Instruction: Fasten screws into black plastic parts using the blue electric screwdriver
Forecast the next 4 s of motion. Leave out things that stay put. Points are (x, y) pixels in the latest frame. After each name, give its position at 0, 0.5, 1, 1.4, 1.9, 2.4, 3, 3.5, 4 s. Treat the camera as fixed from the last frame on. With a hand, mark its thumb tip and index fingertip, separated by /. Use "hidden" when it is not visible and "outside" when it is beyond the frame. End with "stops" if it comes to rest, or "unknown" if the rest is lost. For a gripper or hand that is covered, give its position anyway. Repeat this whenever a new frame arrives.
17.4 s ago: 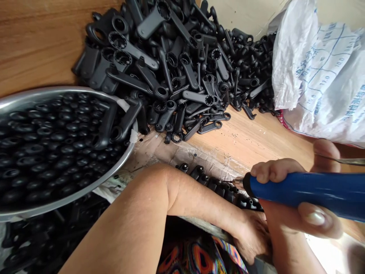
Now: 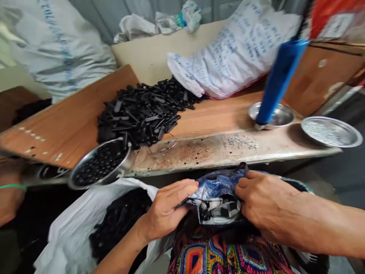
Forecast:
dark blue tote bag: (220, 196) (193, 195) (217, 194) (221, 196) (212, 190) (224, 203) (219, 197) (204, 196) (216, 200)
wrapped round pastry: hidden hidden (242, 208) (258, 235) hidden hidden (210, 134) stops
folded white tissues: hidden (222, 220) (222, 220) (222, 220) (222, 220) (222, 220) (222, 220) (203, 223) (221, 179)
black and white plaid cloth: (220, 208) (220, 208) (190, 194) (189, 188) (209, 180) (200, 183) (188, 186) (200, 180) (201, 205)
left hand: (170, 200)/(183, 188) (159, 229)/(166, 205) (201, 237)/(202, 233) (199, 220)/(202, 209) (194, 209)/(197, 173) (202, 203)/(204, 188) (200, 225)/(210, 207) (172, 219)/(183, 190) (186, 215)/(188, 188)
right hand: (230, 220)/(237, 221) (222, 232)/(217, 219) (244, 213)/(224, 196) (247, 212)/(239, 211) unknown

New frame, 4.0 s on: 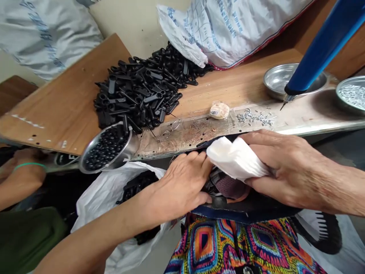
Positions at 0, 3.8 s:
dark blue tote bag: (240, 186) (235, 166)
folded white tissues: (237, 159) (209, 87)
black and white plaid cloth: (211, 186) (169, 128)
left hand: (195, 197)/(196, 170) (165, 162)/(176, 154)
right hand: (237, 172)/(233, 172) (192, 82)/(195, 80)

